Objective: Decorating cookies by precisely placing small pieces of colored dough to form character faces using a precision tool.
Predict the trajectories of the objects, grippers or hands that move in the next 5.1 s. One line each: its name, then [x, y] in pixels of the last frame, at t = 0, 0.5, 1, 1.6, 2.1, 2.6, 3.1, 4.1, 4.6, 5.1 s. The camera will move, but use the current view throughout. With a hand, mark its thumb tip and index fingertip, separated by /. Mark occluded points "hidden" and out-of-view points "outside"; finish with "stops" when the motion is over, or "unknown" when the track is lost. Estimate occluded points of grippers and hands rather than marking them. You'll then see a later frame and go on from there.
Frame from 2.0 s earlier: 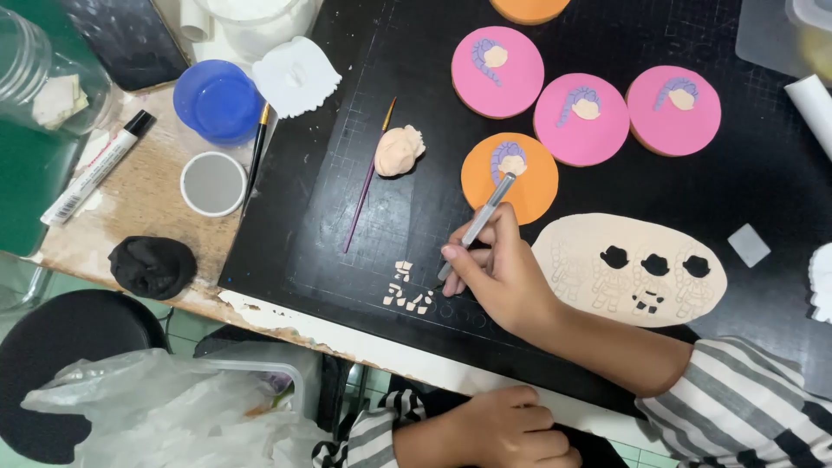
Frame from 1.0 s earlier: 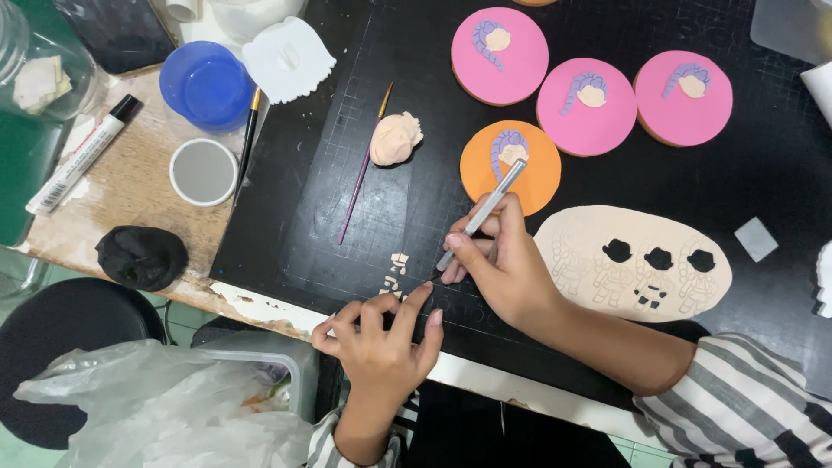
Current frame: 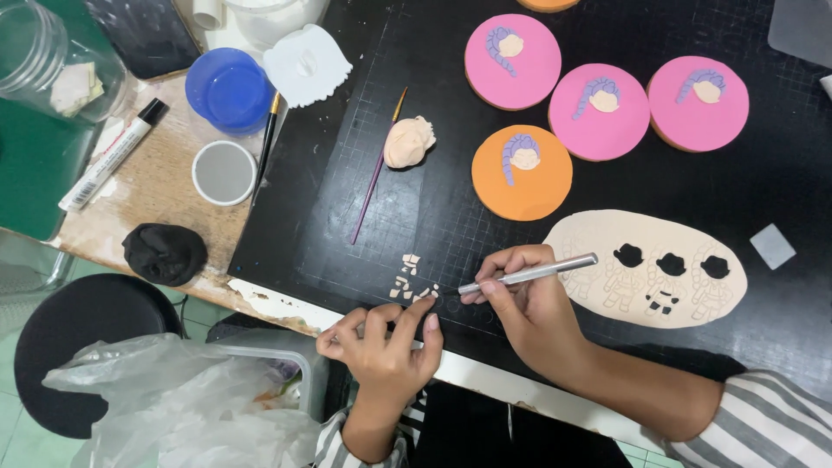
silver craft knife: [520, 276] [523, 278] [517, 284] [522, 285] [524, 284] [548, 288] [728, 374] [787, 293] [738, 322] [732, 324]
left hand: [427, 313]/[427, 298] [429, 311]/[428, 295] [429, 313]/[430, 294] [426, 317]/[429, 295] [428, 321]/[431, 300] [461, 332]/[431, 304] [557, 397]/[534, 395] [558, 413]/[554, 418] [568, 420]/[522, 420] [558, 401]/[582, 411]
right hand: [488, 285]/[505, 273] [489, 289]/[507, 275] [481, 292]/[499, 280] [488, 288]/[501, 279] [492, 287]/[502, 278] [513, 293]/[528, 280] [688, 370]/[701, 366] [720, 282]/[739, 280] [670, 308]/[708, 303] [663, 311]/[697, 305]

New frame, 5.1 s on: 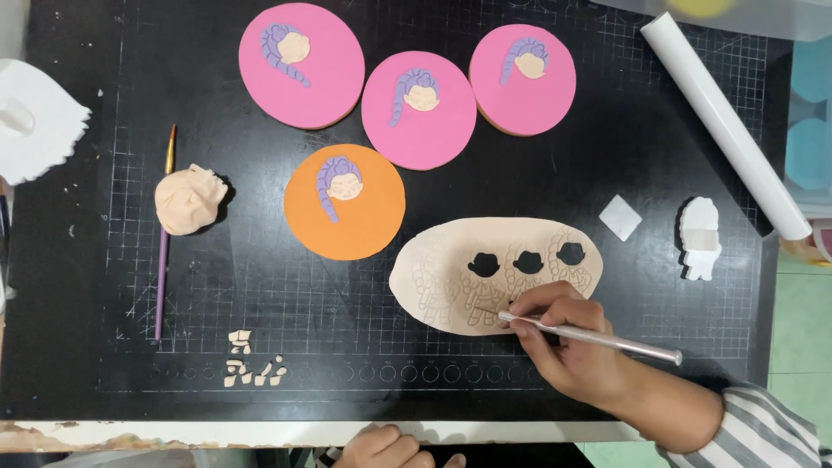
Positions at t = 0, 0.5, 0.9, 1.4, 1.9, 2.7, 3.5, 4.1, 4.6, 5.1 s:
silver craft knife: [582, 334] [583, 338] [587, 340] [579, 284] [569, 304] [599, 334] [552, 397] [555, 397] [577, 394] [596, 296]
left hand: [445, 438]/[465, 448] [461, 446]/outside [457, 442]/[428, 464] [451, 438]/[459, 452] [448, 440]/[459, 450] [448, 441]/[459, 452] [459, 449]/outside [450, 443]/[455, 456] stops
right hand: [522, 328]/[549, 320] [524, 327]/[551, 326] [527, 327]/[553, 328] [534, 303]/[554, 272] [528, 314]/[533, 288] [533, 331]/[559, 352] [507, 360]/[553, 383] [512, 359]/[553, 381] [523, 357]/[549, 369] [544, 304]/[567, 288]

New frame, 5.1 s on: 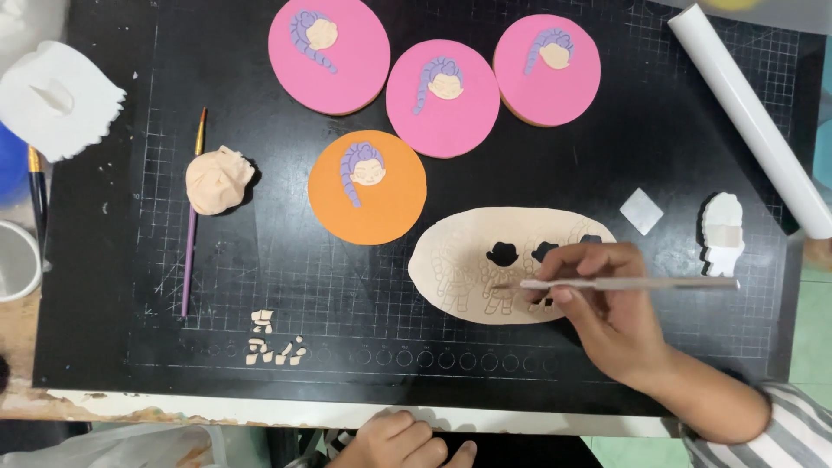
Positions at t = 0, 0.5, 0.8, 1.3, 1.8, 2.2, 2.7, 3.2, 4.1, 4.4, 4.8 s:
silver craft knife: [614, 283] [553, 249] [550, 249] [549, 249] [553, 239] [601, 262] [594, 276] [597, 276] [589, 274] [587, 270] [578, 260]
left hand: [461, 430]/[473, 439] [463, 438]/[471, 445] [459, 429]/[471, 444] [456, 428]/[470, 442] [459, 434]/[472, 442] [457, 425]/[473, 440] [459, 422]/[472, 438] [460, 422]/[471, 437] [499, 354]/[487, 310] [501, 350]/[489, 306] [501, 351]/[482, 306]
right hand: [560, 291]/[584, 275] [523, 273]/[534, 223] [522, 277]/[531, 226] [521, 275]/[530, 223] [523, 266]/[534, 213] [556, 274]/[578, 256] [546, 284]/[576, 270] [553, 284]/[579, 269] [550, 283]/[570, 266] [546, 281]/[564, 264] [537, 277]/[558, 258]

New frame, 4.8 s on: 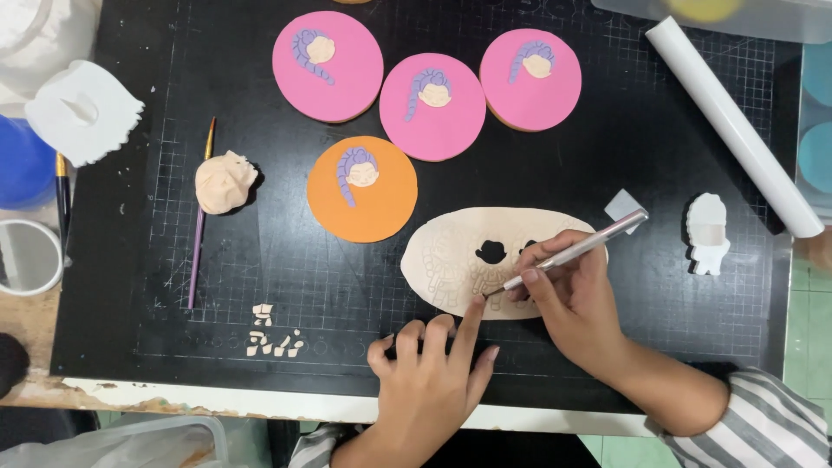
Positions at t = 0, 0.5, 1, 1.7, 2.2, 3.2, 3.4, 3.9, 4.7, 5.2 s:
silver craft knife: [566, 255] [559, 250] [560, 240] [361, 242] [322, 254] [573, 253] [633, 253] [594, 288] [589, 296] [591, 298]
small beige dough square: [481, 296] [479, 298] [481, 293] [318, 321] [289, 325] [293, 309] stops
left hand: [493, 345]/[474, 300] [491, 347]/[474, 302] [488, 352]/[477, 311] [496, 451]/[484, 423] [486, 458]/[473, 435] [490, 451]/[476, 426] [493, 443]/[481, 424] [495, 434]/[484, 419] stops
right hand: [527, 272]/[547, 254] [521, 268]/[541, 252] [526, 255]/[547, 241] [333, 269]/[352, 250] [301, 287]/[308, 264] [507, 266]/[528, 252] [585, 251]/[606, 248] [549, 293]/[564, 280] [543, 296]/[561, 289] [544, 297]/[562, 289]

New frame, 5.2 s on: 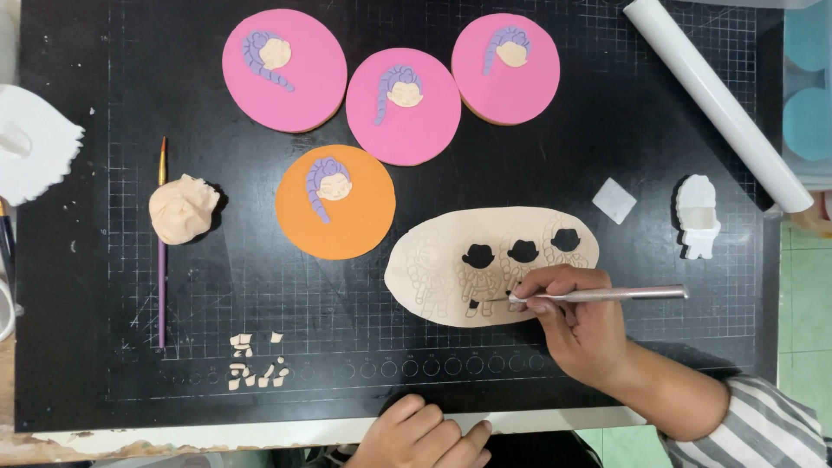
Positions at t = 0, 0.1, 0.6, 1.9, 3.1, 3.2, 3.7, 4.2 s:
silver craft knife: [588, 296] [589, 295] [615, 342] [571, 316] [583, 361] [586, 364] [585, 374] [593, 363]
right hand: [539, 297]/[558, 289] [541, 297]/[559, 288] [548, 330]/[572, 319] [513, 314]/[531, 288] [532, 335]/[535, 338] [533, 335]/[535, 340] [534, 343]/[537, 348] [540, 337]/[542, 341]

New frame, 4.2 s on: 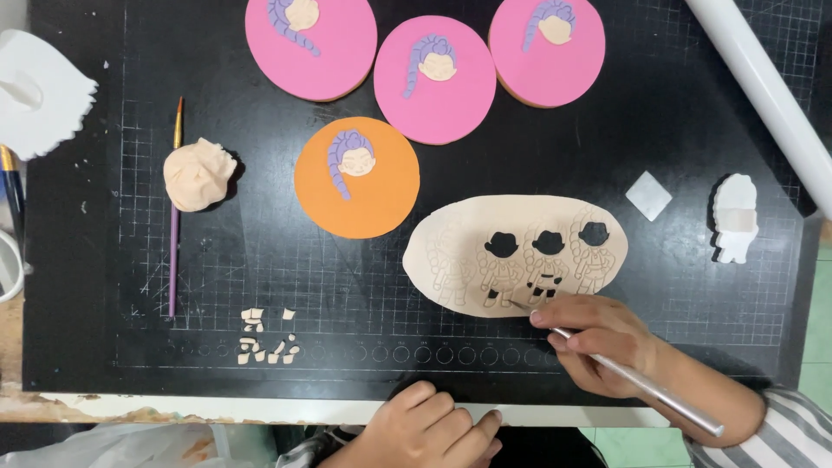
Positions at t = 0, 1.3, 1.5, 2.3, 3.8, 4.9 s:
silver craft knife: [615, 367] [615, 266] [615, 265] [607, 263] [610, 248] [594, 252]
left hand: [504, 436]/[498, 415] [500, 428]/[492, 413] [501, 429]/[489, 415] [497, 430]/[487, 412] [507, 345]/[495, 308] [505, 336]/[490, 295]
right hand: [558, 335]/[563, 340] [567, 288]/[607, 211] [567, 285]/[605, 211] [561, 278]/[594, 237] [565, 264]/[597, 240] [548, 272]/[576, 251]

